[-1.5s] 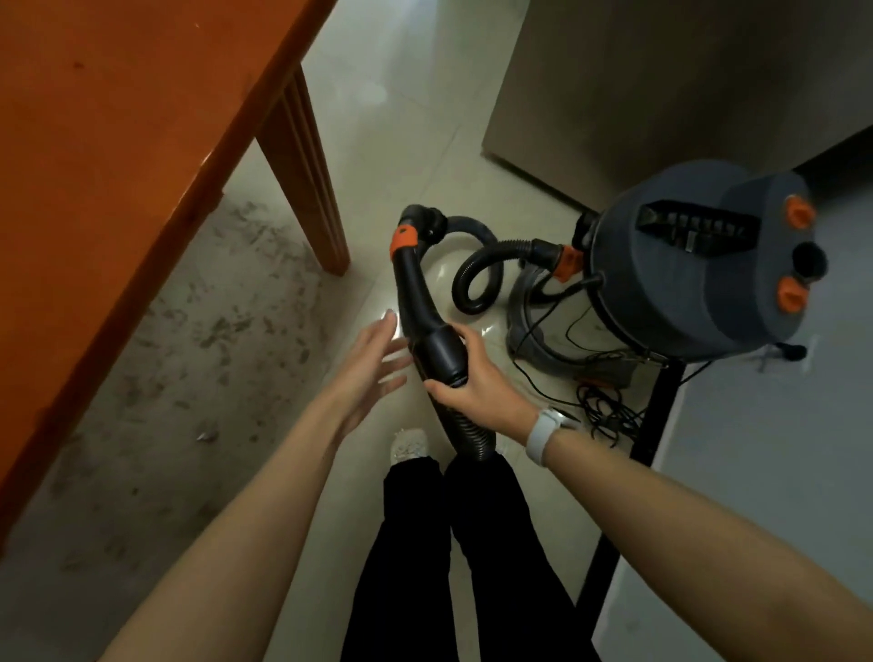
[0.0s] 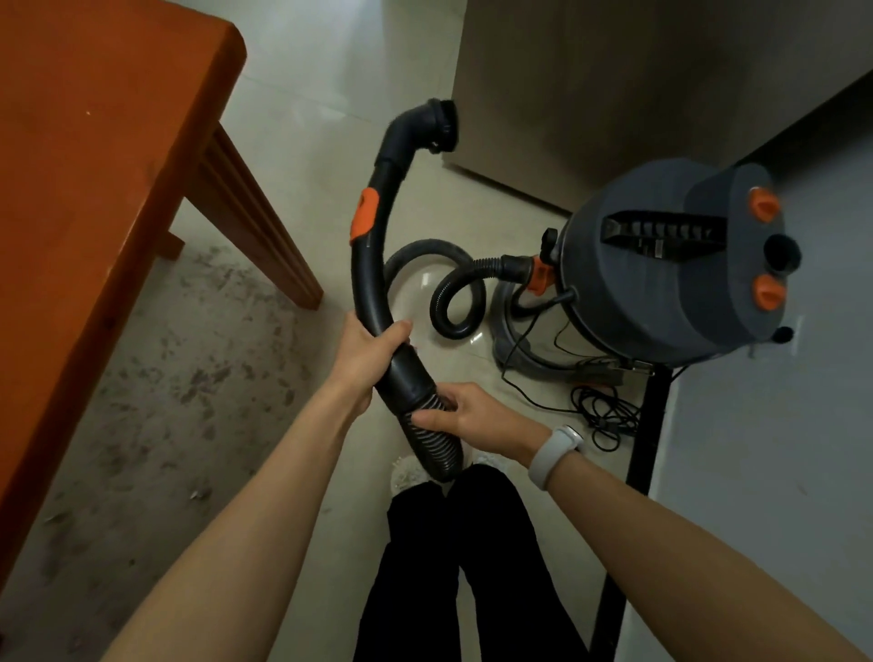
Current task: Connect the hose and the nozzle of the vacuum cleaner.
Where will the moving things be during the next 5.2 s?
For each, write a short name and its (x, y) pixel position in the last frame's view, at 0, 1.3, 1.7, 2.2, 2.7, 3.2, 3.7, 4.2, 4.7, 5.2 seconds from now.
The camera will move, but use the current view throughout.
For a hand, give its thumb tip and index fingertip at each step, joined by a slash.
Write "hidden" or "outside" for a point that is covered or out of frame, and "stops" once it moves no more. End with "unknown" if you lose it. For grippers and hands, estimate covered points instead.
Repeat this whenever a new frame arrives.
black vacuum hose with orange-trimmed handle and brush nozzle: (368, 273) (425, 207) (451, 116) (443, 158) (426, 213) (421, 237) (424, 309) (462, 391) outside outside
left hand: (412, 321)/(382, 303) (392, 225)/(355, 199) (397, 252)/(386, 243) (446, 295)/(440, 279) (431, 289)/(409, 290) (460, 329)/(437, 322) (419, 355)/(404, 360) (393, 317)/(423, 342) (503, 611)/(500, 589) outside
right hand: (410, 417)/(407, 407) (471, 255)/(482, 242) (469, 193)/(482, 178) (445, 219)/(452, 211) (440, 254)/(455, 243) (437, 263)/(446, 267) (449, 354)/(419, 323) (472, 394)/(485, 367) (625, 628)/(633, 633) outside

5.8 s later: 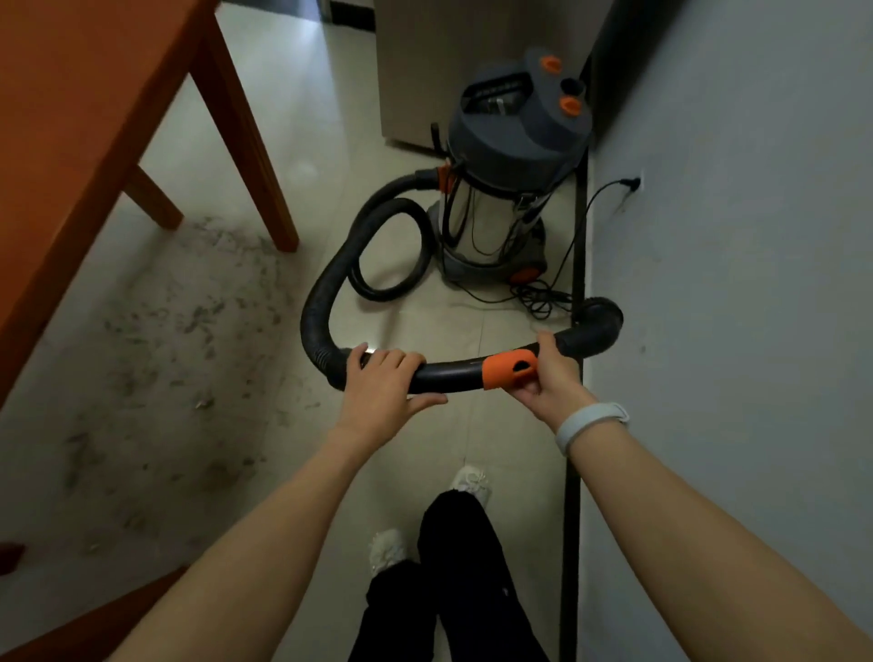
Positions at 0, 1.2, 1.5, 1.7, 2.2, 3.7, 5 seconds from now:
black vacuum hose with orange-trimmed handle and brush nozzle: (460, 375) (494, 250) (451, 270) (383, 272) (263, 254) (394, 202) (477, 115)
left hand: (446, 390)/(422, 360) (428, 180)/(442, 206) (433, 163)/(442, 185) (444, 212)/(440, 220) (385, 307)/(386, 302) (370, 218)/(371, 213) (489, 112)/(477, 116)
right hand: (534, 330)/(529, 346) (495, 281)/(499, 277) (471, 267)/(472, 260) (491, 210)/(504, 163) (440, 326)/(415, 298) (413, 163)/(414, 181) (566, 115)/(565, 118)

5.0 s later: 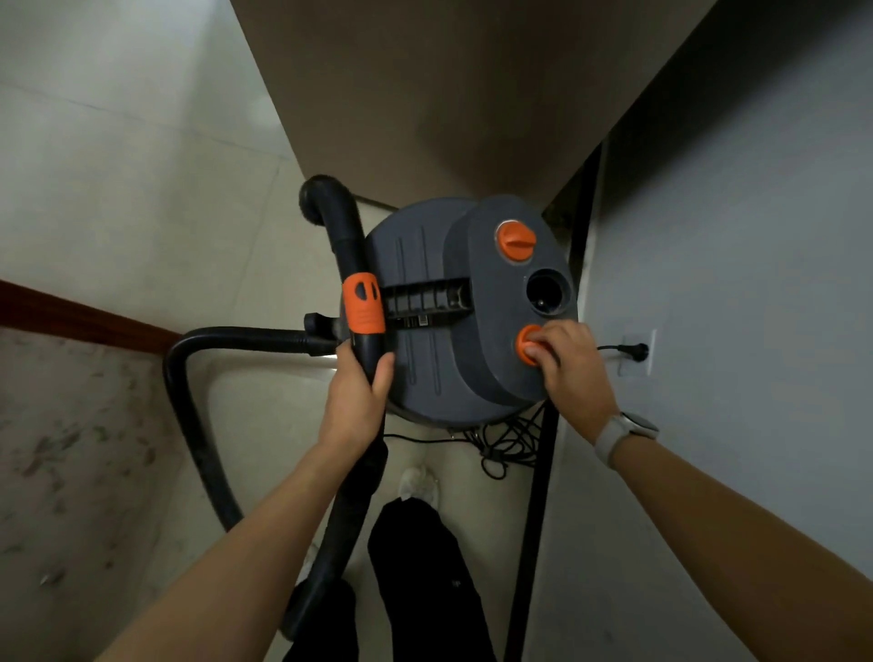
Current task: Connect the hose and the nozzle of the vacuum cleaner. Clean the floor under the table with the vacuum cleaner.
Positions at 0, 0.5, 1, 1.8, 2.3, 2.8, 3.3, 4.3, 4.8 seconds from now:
black vacuum hose with orange-trimmed handle and brush nozzle: (368, 351) (385, 349) (378, 342) (368, 330) (262, 407) hidden hidden outside outside
left hand: (390, 351)/(371, 346) (408, 348)/(390, 347) (398, 340)/(381, 337) (387, 328)/(366, 325) (267, 396)/(282, 389) unknown
right hand: (532, 347)/(531, 347) (533, 343)/(528, 350) (525, 318)/(529, 312) (517, 231)/(515, 224) (284, 485)/(303, 448) outside outside outside outside

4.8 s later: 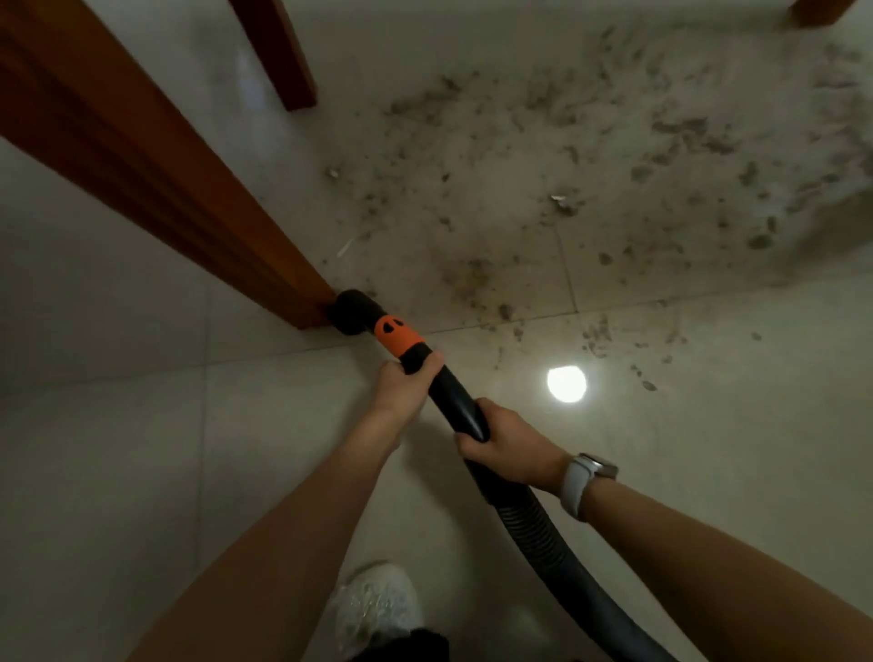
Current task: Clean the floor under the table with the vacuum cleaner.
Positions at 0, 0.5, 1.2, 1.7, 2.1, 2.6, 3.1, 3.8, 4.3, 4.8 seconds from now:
black vacuum hose with orange-trimmed handle and brush nozzle: (436, 378) (408, 341) (385, 459) (484, 481) (510, 449) (524, 448) (593, 443) (511, 422) (517, 423) (458, 410)
left hand: (439, 351)/(431, 367) (411, 310)/(399, 327) (383, 426)/(379, 432) (486, 451)/(485, 457) (510, 419)/(502, 417) (519, 417)/(503, 404) (589, 407)/(561, 385) (509, 395)/(499, 377) (517, 388)/(514, 376) (444, 375)/(444, 369)
right hand: (452, 438)/(461, 424) (408, 377)/(420, 374) (375, 484)/(398, 489) (484, 502)/(501, 513) (503, 468)/(516, 485) (518, 470)/(531, 481) (589, 460)/(598, 479) (502, 443)/(520, 451) (524, 509)/(538, 492) (482, 489)/(488, 470)

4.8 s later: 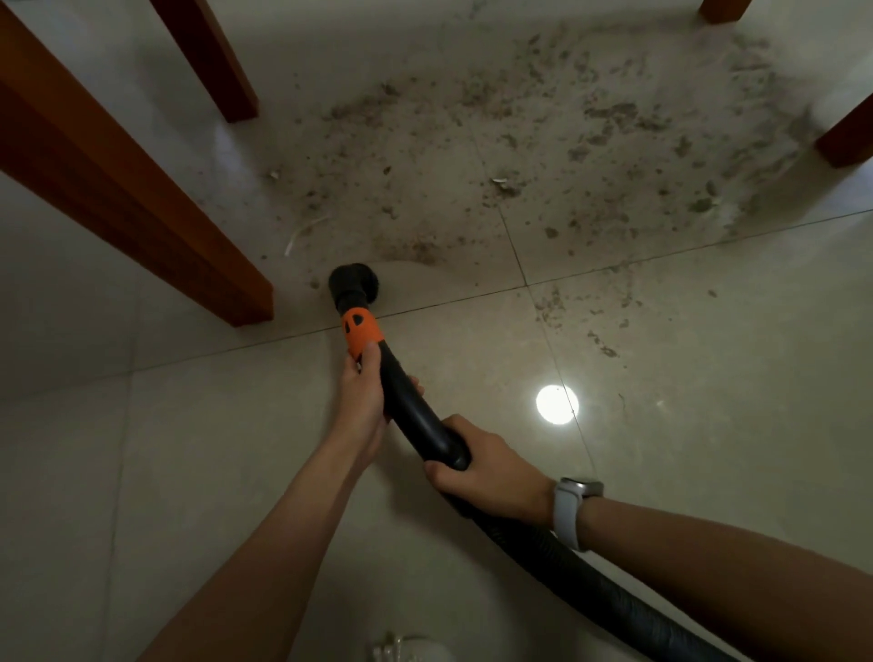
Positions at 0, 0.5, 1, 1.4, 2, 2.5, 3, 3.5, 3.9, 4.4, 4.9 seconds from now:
black vacuum hose with orange-trimmed handle and brush nozzle: (394, 378) (383, 378) (359, 330) (429, 335) (427, 312) (341, 310) (386, 296) (446, 352) (422, 399) (536, 449) (514, 463)
left hand: (377, 341)/(381, 341) (364, 342)/(366, 342) (338, 294)/(344, 307) (421, 308)/(421, 314) (421, 281)/(410, 280) (324, 283)/(331, 289) (371, 266)/(384, 281) (437, 319)/(445, 324) (413, 361)/(425, 369) (493, 394)/(497, 399) (388, 421)/(380, 420)
right hand: (424, 462)/(432, 442) (415, 476)/(428, 433) (387, 403)/(403, 377) (449, 432)/(470, 404) (444, 403)/(460, 377) (373, 384)/(388, 358) (404, 374)/(423, 351) (475, 449)/(484, 419) (430, 476)/(448, 447) (547, 501)/(551, 470) (473, 451)/(487, 408)

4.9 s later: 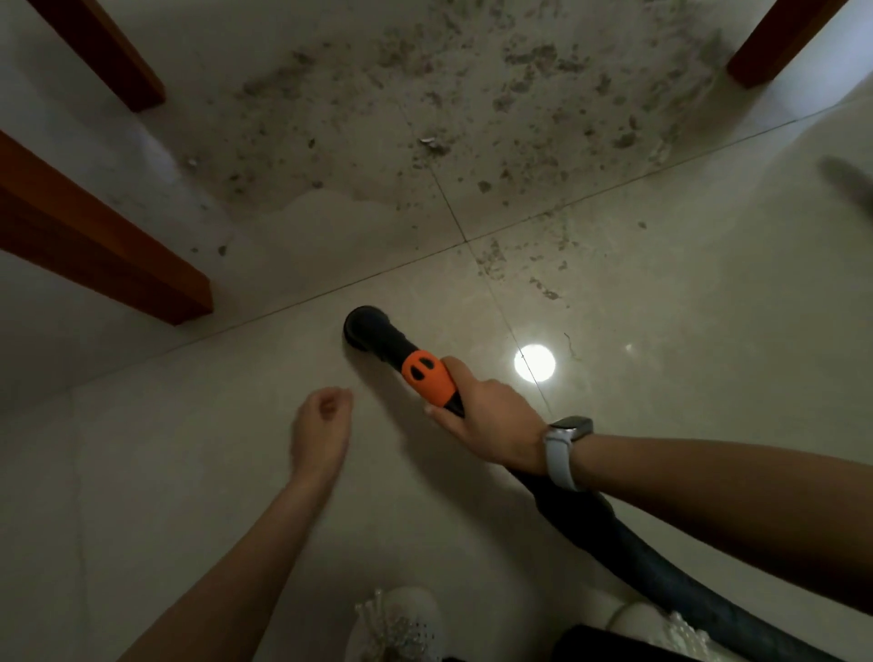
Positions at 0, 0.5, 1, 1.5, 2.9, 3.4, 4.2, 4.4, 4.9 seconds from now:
black vacuum hose with orange-trimmed handle and brush nozzle: (464, 410) (509, 451) (548, 493) (737, 509) (762, 325) (713, 286) (721, 306) (693, 287) (686, 290)
left hand: (342, 392)/(336, 394) (373, 445)/(334, 398) (377, 429)/(346, 390) (498, 441)/(487, 372) (500, 401)/(481, 315) (485, 353)/(455, 288) (504, 344)/(463, 285) (504, 347)/(463, 286) (501, 353)/(463, 288)
right hand: (422, 405)/(433, 363) (475, 450)/(480, 401) (514, 483)/(517, 432) (684, 477)/(706, 432) (730, 290)/(730, 298) (677, 259)/(677, 267) (671, 291)/(671, 284) (649, 270)/(651, 266) (631, 247)/(634, 259)

